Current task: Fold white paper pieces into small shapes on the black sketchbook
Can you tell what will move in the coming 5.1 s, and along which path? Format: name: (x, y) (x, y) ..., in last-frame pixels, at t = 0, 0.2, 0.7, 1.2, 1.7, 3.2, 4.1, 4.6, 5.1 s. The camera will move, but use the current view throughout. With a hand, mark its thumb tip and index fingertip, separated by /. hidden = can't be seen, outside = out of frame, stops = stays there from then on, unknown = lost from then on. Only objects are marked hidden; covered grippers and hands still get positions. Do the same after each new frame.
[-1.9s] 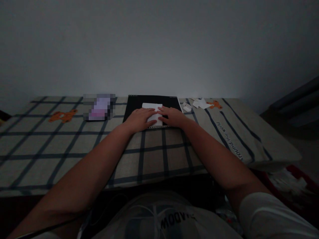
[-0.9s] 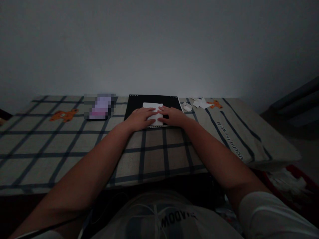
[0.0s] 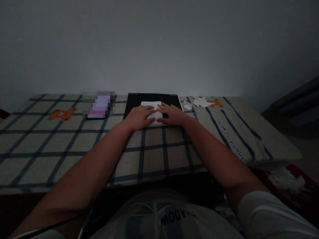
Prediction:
right hand: (157, 121)/(154, 109) (158, 121)/(154, 109) (156, 121)/(154, 109) (159, 116)/(155, 107) (159, 117)/(155, 108) (158, 109)/(157, 107) (159, 108)/(157, 106) (161, 106)/(159, 108) (158, 109)/(157, 107)

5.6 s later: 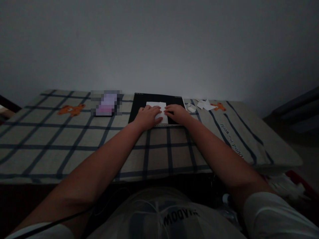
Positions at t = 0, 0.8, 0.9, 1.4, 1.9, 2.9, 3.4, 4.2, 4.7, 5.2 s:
right hand: (165, 113)/(162, 112) (163, 114)/(161, 111) (163, 115)/(160, 111) (163, 113)/(160, 111) (163, 113)/(161, 112) (166, 108)/(164, 110) (166, 110)/(165, 112) (167, 114)/(167, 114) (168, 118)/(167, 119) (169, 121)/(168, 123)

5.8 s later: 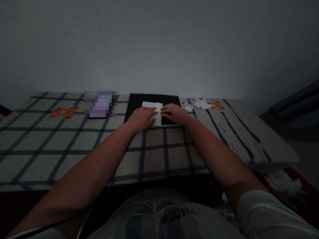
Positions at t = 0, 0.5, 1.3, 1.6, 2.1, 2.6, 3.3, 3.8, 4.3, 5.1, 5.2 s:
left hand: (155, 119)/(158, 113) (154, 120)/(157, 114) (155, 120)/(157, 114) (155, 120)/(157, 114) (155, 120)/(157, 114) (155, 120)/(158, 114) (155, 120)/(157, 114) (156, 120)/(158, 114) (155, 121)/(158, 114) (145, 110)/(146, 106) (146, 109)/(146, 107)
right hand: (162, 115)/(158, 114) (162, 112)/(159, 109) (162, 112)/(160, 109) (162, 113)/(160, 111) (163, 110)/(160, 109) (162, 110)/(163, 112) (164, 105)/(165, 109) (163, 113)/(164, 115) (164, 106)/(165, 109) (161, 117)/(161, 118) (160, 118)/(159, 118)

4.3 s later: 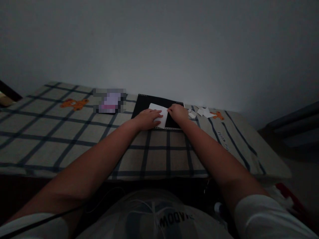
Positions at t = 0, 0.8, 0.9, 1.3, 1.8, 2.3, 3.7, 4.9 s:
white paper sheet: (157, 115) (159, 112) (159, 111) (161, 115) (161, 118) (161, 117) (159, 103) (164, 110)
left hand: (159, 122)/(162, 117) (151, 111)/(152, 108) (152, 110)/(152, 108) (156, 116)/(154, 114) (153, 117)/(156, 112) (156, 120)/(156, 109) (152, 100)/(152, 98) (149, 104)/(153, 105)
right hand: (169, 110)/(169, 112) (165, 120)/(164, 120) (164, 120)/(163, 121) (162, 118)/(159, 119) (167, 115)/(162, 115) (167, 115)/(167, 108) (170, 102)/(166, 106) (175, 107)/(174, 105)

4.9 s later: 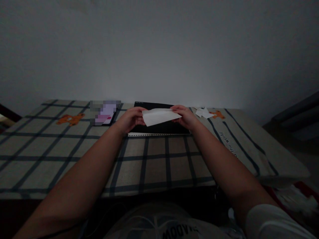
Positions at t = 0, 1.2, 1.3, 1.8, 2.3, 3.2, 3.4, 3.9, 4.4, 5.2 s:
white paper sheet: (160, 116) (161, 127) (161, 128) (161, 128) (161, 129) (161, 131) (161, 131) (163, 130) (164, 129) (161, 125)
left hand: (144, 112)/(148, 112) (158, 114)/(157, 117) (157, 113)/(157, 117) (157, 116)/(154, 118) (157, 117)/(154, 121) (158, 118)/(155, 122) (158, 118)/(156, 122) (157, 115)/(155, 118) (159, 118)/(157, 120) (158, 116)/(153, 119)
right hand: (171, 112)/(171, 110) (162, 117)/(165, 118) (162, 117)/(165, 118) (163, 116)/(168, 117) (162, 117)/(167, 118) (161, 116)/(164, 119) (160, 117)/(162, 119) (160, 117)/(161, 119) (161, 116)/(163, 117) (158, 120)/(159, 120)

